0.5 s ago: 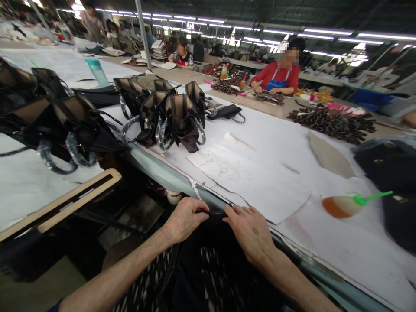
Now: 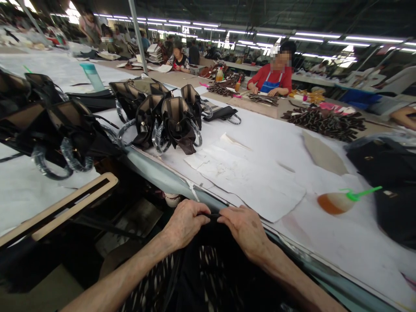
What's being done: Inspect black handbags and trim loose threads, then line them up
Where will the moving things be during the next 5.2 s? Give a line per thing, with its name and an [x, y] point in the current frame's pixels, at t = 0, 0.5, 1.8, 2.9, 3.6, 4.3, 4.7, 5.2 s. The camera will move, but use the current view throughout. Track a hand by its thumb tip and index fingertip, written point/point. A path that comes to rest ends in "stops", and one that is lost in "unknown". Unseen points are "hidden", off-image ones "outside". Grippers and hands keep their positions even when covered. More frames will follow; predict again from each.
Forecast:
black handbag with plastic-wrapped handles: [211, 258] [223, 262] [199, 249] [197, 233] [215, 263] [225, 269] [228, 273] [227, 274]
left hand: [208, 220]/[213, 223] [212, 220]/[219, 222] [193, 213]/[199, 214] [171, 215]/[178, 205] [189, 243]/[193, 229] [200, 225]/[202, 229] [200, 231]/[203, 231] [201, 231]/[200, 242]
right hand: [220, 215]/[224, 225] [220, 224]/[219, 224] [205, 208]/[210, 213] [198, 192]/[204, 196] [227, 222]/[238, 236] [235, 234]/[250, 242] [232, 238]/[242, 247] [231, 239]/[242, 248]

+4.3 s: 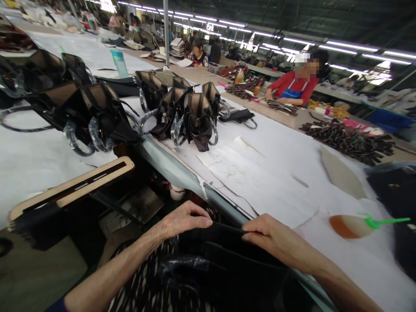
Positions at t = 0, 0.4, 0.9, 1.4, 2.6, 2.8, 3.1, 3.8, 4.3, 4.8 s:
black handbag with plastic-wrapped handles: [234, 269] [236, 273] [236, 274] [237, 275] [235, 282] [234, 277] [236, 273] [238, 273] [240, 274] [230, 268]
left hand: [212, 222]/[212, 226] [211, 228]/[213, 228] [212, 227]/[209, 237] [214, 227]/[207, 238] [215, 230]/[207, 239] [212, 223]/[209, 236] [206, 224]/[208, 231] [205, 228]/[208, 238] [208, 227]/[209, 238] [192, 224]/[196, 227]
right hand: [246, 237]/[261, 247] [243, 240]/[253, 251] [242, 241]/[253, 252] [239, 240]/[247, 250] [223, 233]/[233, 245] [223, 232]/[233, 243] [225, 231]/[232, 242] [225, 231]/[231, 240] [218, 230]/[226, 238] [218, 228]/[226, 237]

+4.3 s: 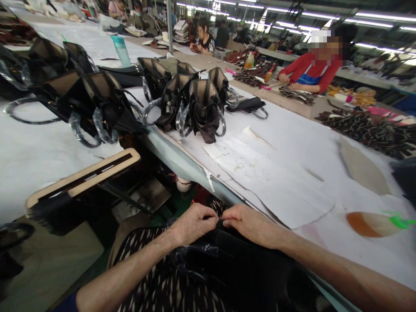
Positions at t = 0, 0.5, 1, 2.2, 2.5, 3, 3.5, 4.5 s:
black handbag with plastic-wrapped handles: [250, 270] [241, 264] [240, 267] [234, 275] [239, 275] [237, 278] [241, 279] [242, 275]
left hand: [216, 221]/[217, 232] [200, 217]/[204, 221] [204, 224]/[206, 227] [203, 231]/[209, 234] [206, 231]/[211, 232] [205, 229]/[211, 234] [207, 232]/[207, 245] [214, 225]/[207, 229]
right hand: [227, 224]/[235, 233] [227, 223]/[236, 232] [227, 225]/[235, 233] [218, 230]/[231, 238] [215, 231]/[227, 239] [213, 229]/[227, 237] [224, 230]/[234, 243] [221, 216]/[225, 221]

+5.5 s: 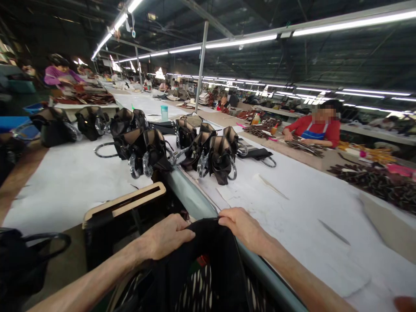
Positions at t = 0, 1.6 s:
black handbag with plastic-wrapped handles: [198, 264] [227, 252]
left hand: [196, 235]/[180, 245] [208, 223]/[197, 232]
right hand: [222, 218]/[224, 229] [257, 234]/[263, 251]

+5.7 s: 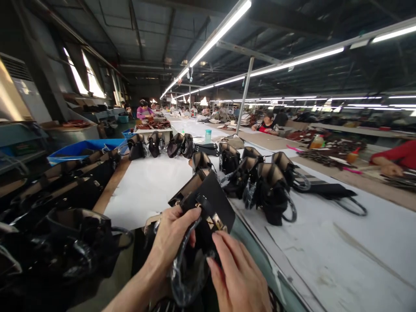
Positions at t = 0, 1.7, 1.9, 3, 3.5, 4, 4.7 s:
black handbag with plastic-wrapped handles: [205, 221] outside outside outside outside outside outside
left hand: [200, 207]/[196, 226] outside [302, 304]/[304, 288] outside/[306, 307] outside/[293, 306] outside/[280, 301] outside
right hand: [216, 264]/[213, 239] outside outside outside unknown

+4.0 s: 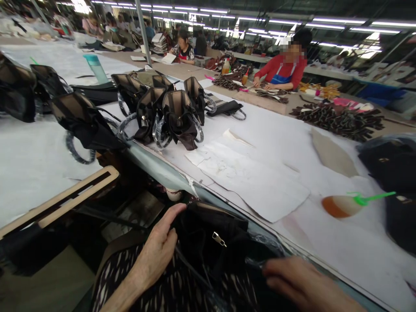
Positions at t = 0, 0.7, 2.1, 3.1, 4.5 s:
black handbag with plastic-wrapped handles: [211, 243] [191, 253] [204, 234] [209, 227] [205, 228]
left hand: [173, 229]/[185, 206] [166, 268]/[188, 249] [178, 219]/[184, 207] [184, 218]/[179, 230] [184, 230]/[186, 241]
right hand: [270, 285]/[260, 280] [222, 239]/[216, 232] [222, 220]/[215, 211] [232, 204]/[226, 199] [227, 221]/[220, 222]

